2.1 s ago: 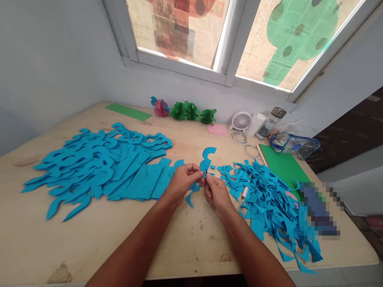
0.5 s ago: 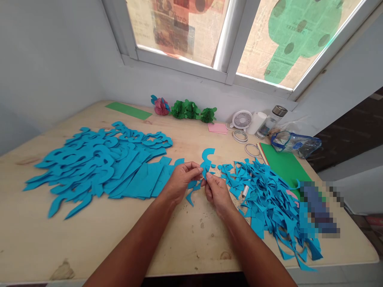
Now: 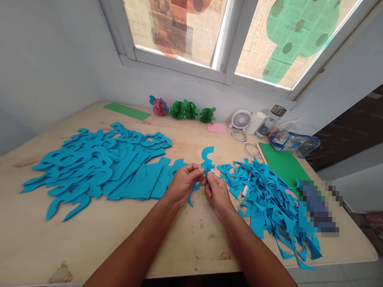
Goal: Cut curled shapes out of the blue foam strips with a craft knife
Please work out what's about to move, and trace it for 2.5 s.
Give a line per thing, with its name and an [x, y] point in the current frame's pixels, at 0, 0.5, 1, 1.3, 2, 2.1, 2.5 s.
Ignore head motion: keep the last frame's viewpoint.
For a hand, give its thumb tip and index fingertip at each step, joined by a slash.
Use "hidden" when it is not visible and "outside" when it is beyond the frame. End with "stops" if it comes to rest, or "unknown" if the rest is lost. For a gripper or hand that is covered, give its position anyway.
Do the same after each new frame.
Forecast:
small black craft snips: [206, 177] [207, 176] [207, 176] [208, 176] [220, 171] [221, 172] [216, 174]
curled blue foam cutout: [206, 163] [207, 162] [207, 163] [208, 163] [210, 166] [210, 168] [204, 170]
right hand: [209, 172]/[203, 185] [210, 172]/[204, 185] [210, 172]/[205, 185] [210, 172]/[205, 185] [213, 171]/[213, 175] [212, 173]/[213, 174] [206, 176]/[207, 180]

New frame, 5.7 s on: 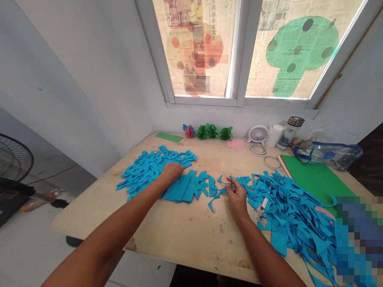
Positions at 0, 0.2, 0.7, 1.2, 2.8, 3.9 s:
stack of blue foam strips: [181, 188] [181, 187] [192, 199] stops
left hand: [180, 172]/[181, 175] [179, 172]/[180, 174] [197, 200]/[200, 190] [160, 190]/[160, 191] unknown

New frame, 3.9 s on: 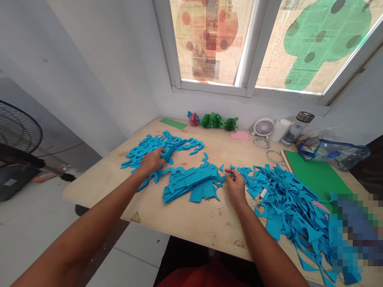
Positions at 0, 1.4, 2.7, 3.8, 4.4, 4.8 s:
small black craft snips: [232, 174] [229, 172] [229, 175] [228, 170] [230, 166] [228, 165]
stack of blue foam strips: [191, 182] [207, 174] [210, 176] [200, 175] stops
rectangular blue foam strip: hidden hidden [214, 171] [213, 158] [218, 161] [211, 154]
left hand: [161, 161]/[164, 154] [204, 182]/[206, 173] [208, 178]/[205, 174] [216, 169]/[215, 170] [220, 168]/[216, 172] [215, 160]/[210, 163]
right hand: [227, 173]/[224, 171] [226, 174]/[222, 173] [224, 175]/[222, 173] [220, 170]/[219, 171] [221, 166]/[222, 171] [225, 165]/[221, 168]

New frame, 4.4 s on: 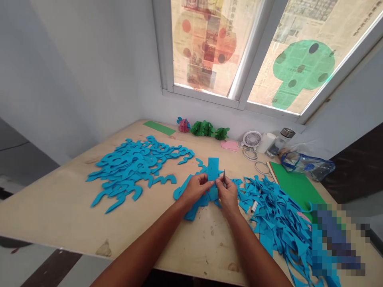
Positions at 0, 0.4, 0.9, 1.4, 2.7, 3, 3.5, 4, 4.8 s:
small black craft snips: [224, 179] [223, 178] [216, 183] [215, 185] stops
rectangular blue foam strip: [213, 175] [207, 167] [200, 169] stops
left hand: [217, 183]/[211, 187] [210, 174]/[205, 177] [209, 174]/[207, 176] [210, 175]/[210, 179] [211, 177]/[211, 180] [212, 176]/[210, 181] [212, 176]/[209, 183] [211, 176]/[209, 185] [211, 177]/[209, 186]
right hand: [216, 179]/[217, 184] [220, 178]/[216, 182] [217, 181]/[211, 190] [216, 181]/[209, 190] [217, 181]/[213, 195] [217, 180]/[210, 191] stops

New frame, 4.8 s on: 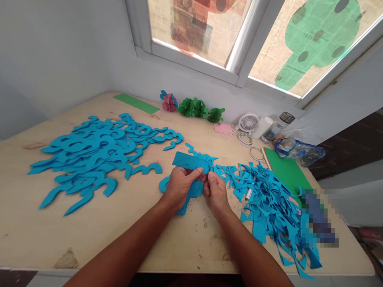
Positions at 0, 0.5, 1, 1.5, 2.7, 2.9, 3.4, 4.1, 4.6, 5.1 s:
rectangular blue foam strip: [191, 163] [192, 163] [191, 162] [190, 163] [194, 161] [195, 162] [195, 161] [197, 162] [200, 163] [201, 162]
left hand: [206, 169]/[203, 179] [205, 170]/[202, 179] [205, 169]/[200, 180] [203, 169]/[197, 182] [203, 171]/[195, 180] [203, 171]/[196, 180] [203, 169]/[196, 178] [204, 171]/[199, 179] stops

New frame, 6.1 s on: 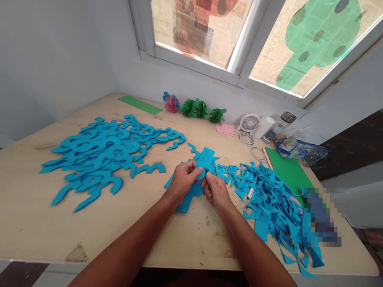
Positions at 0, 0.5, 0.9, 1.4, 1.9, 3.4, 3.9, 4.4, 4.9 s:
small black craft snips: [206, 178] [206, 177] [206, 178] [206, 178] [206, 178] [210, 176] [212, 176] [213, 180] [214, 185]
left hand: [206, 169]/[201, 175] [206, 169]/[201, 177] [205, 169]/[200, 177] [205, 169]/[199, 177] [205, 170]/[199, 177] [209, 171]/[205, 172] [211, 175]/[204, 179] [207, 170]/[203, 173] [208, 171]/[203, 175]
right hand: [207, 172]/[203, 187] [207, 172]/[202, 187] [208, 173]/[202, 187] [208, 172]/[202, 186] [207, 173]/[203, 187] [211, 171]/[205, 184] [213, 171]/[211, 187] stops

